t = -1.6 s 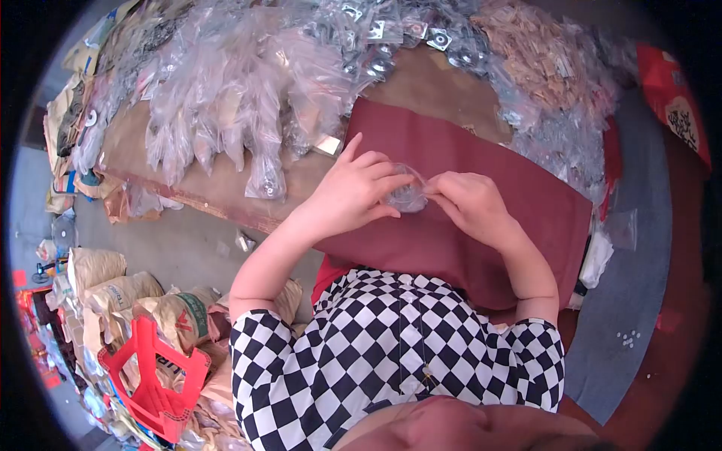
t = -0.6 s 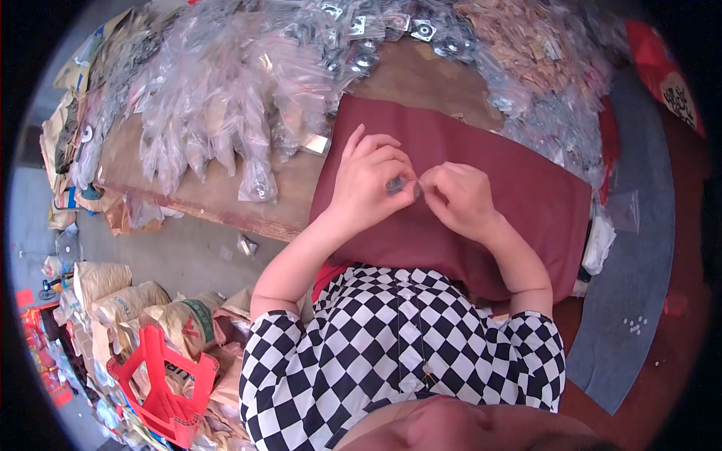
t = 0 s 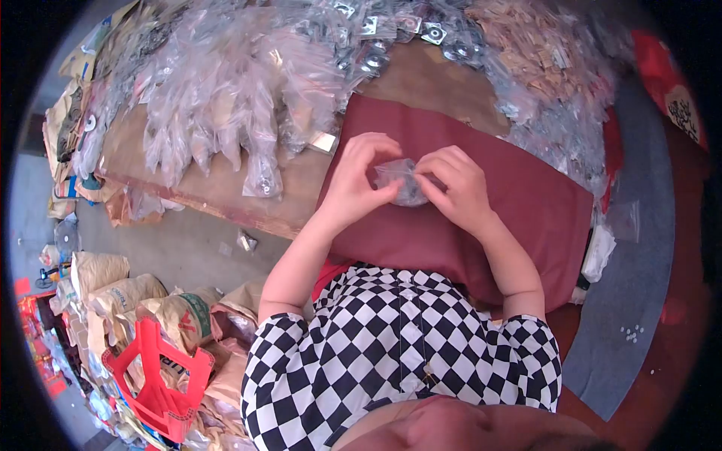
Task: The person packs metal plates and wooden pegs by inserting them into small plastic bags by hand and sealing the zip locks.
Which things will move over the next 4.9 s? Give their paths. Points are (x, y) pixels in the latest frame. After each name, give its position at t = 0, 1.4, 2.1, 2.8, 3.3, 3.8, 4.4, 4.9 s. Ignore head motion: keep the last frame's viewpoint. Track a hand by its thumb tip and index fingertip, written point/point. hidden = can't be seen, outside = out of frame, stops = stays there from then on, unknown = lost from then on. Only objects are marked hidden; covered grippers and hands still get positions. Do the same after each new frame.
clear zip bag of hardware: (402, 184) (231, 327) hidden hidden hidden hidden hidden hidden
small bag of square metal plates: hidden hidden hidden hidden (385, 73) (405, 169) (418, 194) (461, 202)
left hand: (399, 177)/(397, 163) (218, 326)/(219, 327) (328, 193)/(334, 177) (389, 158)/(393, 147) (396, 168)/(399, 153) (400, 163)/(409, 158) (410, 195)/(413, 190) (441, 199)/(447, 197)
right hand: (421, 179)/(424, 172) (456, 167)/(454, 161) (447, 131)/(444, 121) (393, 75)/(397, 57) (383, 85)/(384, 69) (487, 118)/(489, 104) (529, 106)/(530, 108) (473, 183)/(468, 172)

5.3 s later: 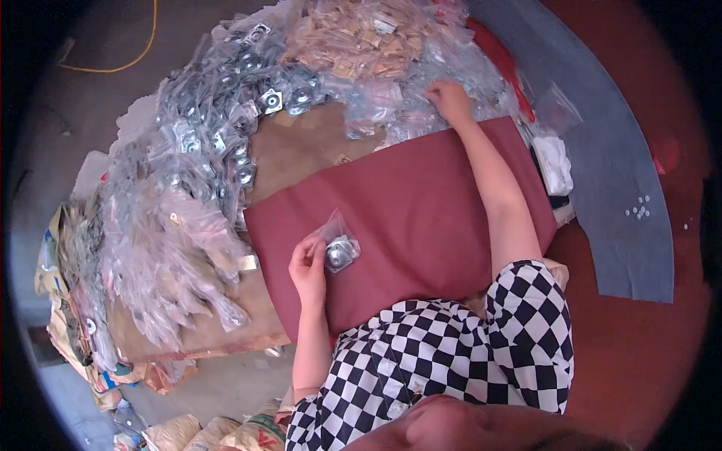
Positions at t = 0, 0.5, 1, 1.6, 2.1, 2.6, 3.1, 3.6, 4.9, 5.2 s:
small bag of square metal plates: (338, 248) (336, 248) (335, 248) (316, 256) (306, 283) (328, 274) (366, 231) (318, 190) (266, 287) hidden
small bag of wooden pegs: hidden hidden (343, 76) (304, 247) (315, 303) (340, 271) (365, 239) (310, 201) hidden hidden
clear zip bag with small fittings: hidden hidden hidden hidden hidden hidden (186, 267) (281, 254) (273, 295) (297, 303)
left hand: (320, 244)/(318, 239) (319, 244)/(311, 234) (320, 246)/(317, 241) (303, 256)/(305, 248) (281, 270)/(309, 254) (329, 281)/(317, 261) (192, 269)/(192, 259) (274, 276)/(273, 268) (279, 314)/(281, 301) (298, 311)/(299, 301)
right hand: (427, 95)/(432, 89) (391, 58)/(383, 48) (341, 75)/(346, 67) (310, 247)/(303, 238) (329, 300)/(324, 298) (335, 278)/(303, 254) (366, 233)/(356, 213) (314, 198)/(319, 168) (316, 285)/(272, 280) (320, 296)/(294, 290)

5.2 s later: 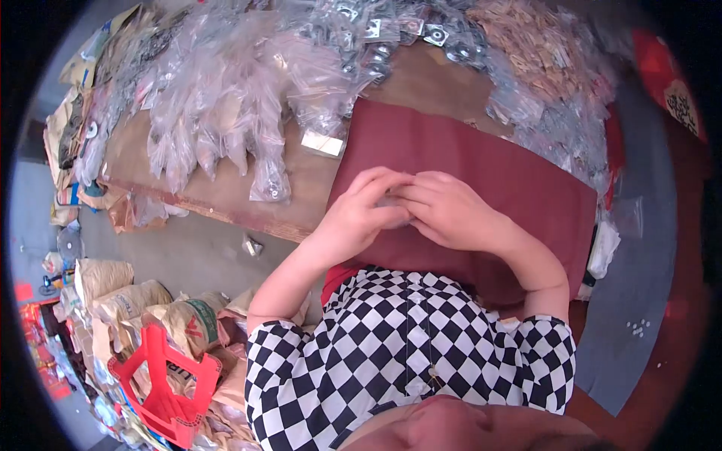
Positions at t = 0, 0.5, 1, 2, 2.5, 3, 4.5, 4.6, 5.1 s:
clear zip bag with small fittings: (394, 211) (394, 179) (411, 175) (428, 190) (423, 190) (436, 196) hidden hidden hidden
left hand: (390, 219)/(405, 210) (365, 189)/(371, 177) (377, 190)/(385, 177) (413, 205)/(420, 188) (418, 196)/(416, 163) (438, 191)/(438, 183) (218, 312)/(222, 313) (202, 286)/(202, 285) (121, 192)/(148, 199)
right hand: (418, 219)/(401, 196) (435, 186)/(432, 175) (443, 186)/(443, 176) (461, 198)/(455, 190) (460, 189)/(461, 183) (460, 196)/(463, 189) (471, 171)/(465, 160) (476, 167)/(470, 157) (401, 84)/(401, 66)

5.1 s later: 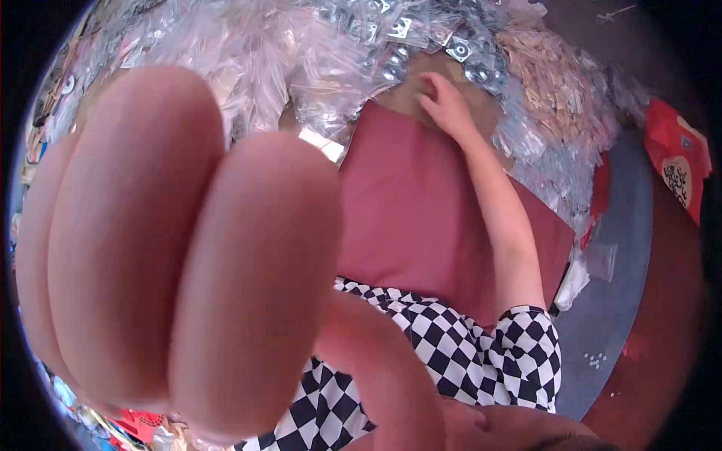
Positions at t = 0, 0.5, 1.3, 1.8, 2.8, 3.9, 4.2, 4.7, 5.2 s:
small bag of square metal plates: (389, 72) (398, 70) (424, 192) stops
small bag of wooden pegs: hidden hidden hidden hidden hidden hidden (572, 140) (508, 211) (503, 209)
small clear bag of screws: hidden hidden (503, 135) (487, 146) stops
left hand: (88, 309)/(135, 299) (161, 197)/(207, 215) outside/(301, 398) outside/(411, 419) (591, 341)/(534, 337) (607, 258)/(553, 269) (615, 305)/(550, 325) (532, 443)/(490, 431) (376, 200)/(365, 188)
right hand: (418, 96)/(422, 76) (397, 86)/(417, 69) (504, 129)/(510, 123) (518, 135)/(513, 134) (557, 154)/(566, 148) (575, 140)/(585, 133) (563, 137)/(573, 136) (545, 208)/(546, 189) (512, 208)/(525, 188)

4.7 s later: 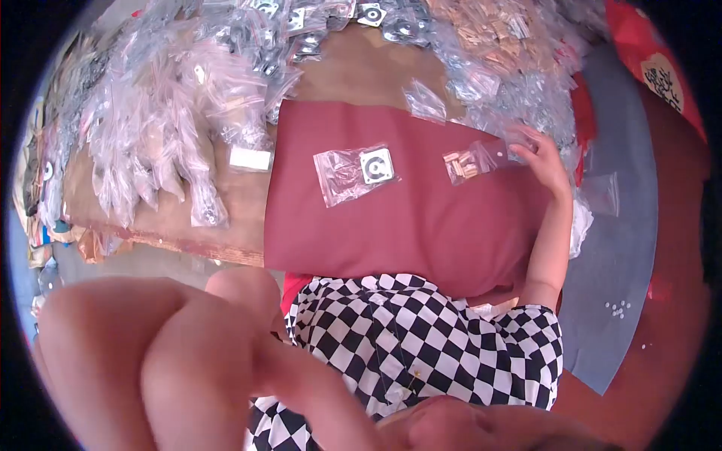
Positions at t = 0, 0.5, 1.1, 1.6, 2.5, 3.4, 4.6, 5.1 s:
small bag of square metal plates: (359, 171) (359, 171) (359, 171) (359, 171) (341, 175) (325, 196) (438, 180) (396, 151)
small bag of wooden pegs: (469, 163) (466, 163) (465, 170) (466, 166) (345, 186) (312, 175) (417, 172) (349, 141)
clear zip bag with brass plate: (250, 154) (250, 154) (250, 154) (250, 154) (250, 154) (250, 154) (292, 162) (332, 200)
left hand: (128, 427)/(137, 405) (307, 194)/(295, 186) (501, 278)/(521, 261) (318, 326)/(346, 267) (291, 194)/(287, 184) (304, 187)/(326, 176) (257, 173)/(258, 168) (313, 208)/(318, 199)
right hand: (510, 149)/(507, 128) (476, 159)/(484, 134) (473, 167)/(471, 156) (473, 168)/(476, 159) (332, 158)/(322, 155) (341, 209)/(323, 191) (426, 190)/(443, 178) (375, 178)/(395, 140)

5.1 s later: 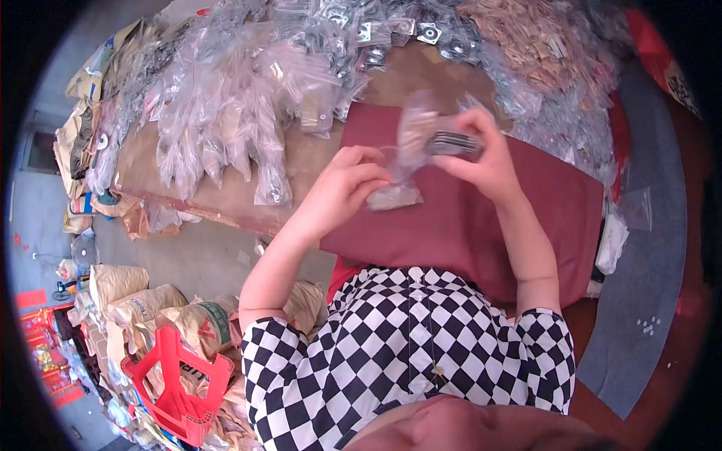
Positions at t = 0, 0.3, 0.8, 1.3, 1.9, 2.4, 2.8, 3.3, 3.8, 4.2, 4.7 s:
small bag of square metal plates: (453, 143) (386, 193) (316, 213) (333, 217) hidden hidden hidden hidden hidden hidden hidden
clear zip bag with brass plate: (394, 189) (398, 194) (389, 200) (391, 201) (392, 198) (420, 200) (396, 190) (276, 247) (255, 330) hidden hidden
left hand: (380, 186)/(386, 179) (383, 213)/(397, 205) (366, 219)/(378, 212) (348, 216)/(352, 206) (360, 205)/(357, 189) (410, 204)/(407, 190) (374, 191)/(362, 152) (271, 257)/(265, 247) (231, 340)/(235, 334) (210, 277)/(197, 276) (347, 194)/(345, 166)
right hand: (436, 162)/(453, 132) (419, 194)/(410, 175) (393, 206)/(382, 187) (415, 209)/(419, 204) (423, 204)/(423, 202) (433, 198)/(432, 196) (428, 193)/(430, 187) (454, 171)/(451, 151) (451, 174)/(447, 155) (447, 163)/(442, 151) (350, 78)/(350, 74)

